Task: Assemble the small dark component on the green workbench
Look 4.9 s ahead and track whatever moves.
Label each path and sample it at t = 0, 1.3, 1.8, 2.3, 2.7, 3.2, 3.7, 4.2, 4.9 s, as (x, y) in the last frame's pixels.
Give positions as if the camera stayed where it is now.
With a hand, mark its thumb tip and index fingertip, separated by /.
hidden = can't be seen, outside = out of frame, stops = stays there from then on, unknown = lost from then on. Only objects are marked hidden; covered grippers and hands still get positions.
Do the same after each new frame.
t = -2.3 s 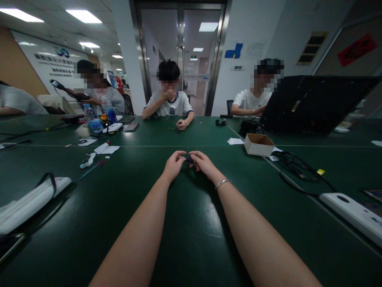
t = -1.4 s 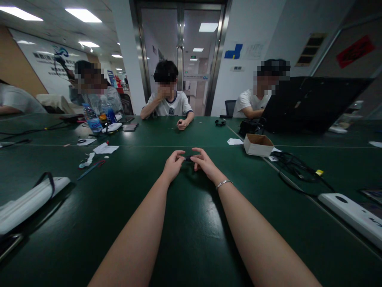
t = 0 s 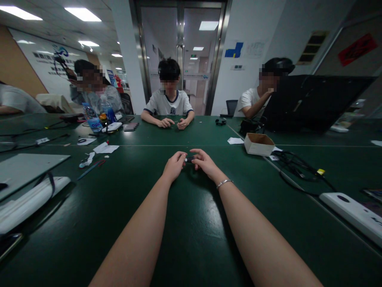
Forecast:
left hand: (184, 155)/(187, 156) (185, 156)/(187, 156) (186, 158)/(188, 156) (186, 158)/(188, 156) (186, 156)/(187, 157) (186, 155)/(186, 158) (182, 152)/(184, 161) (185, 152)/(183, 164) (187, 155)/(186, 156)

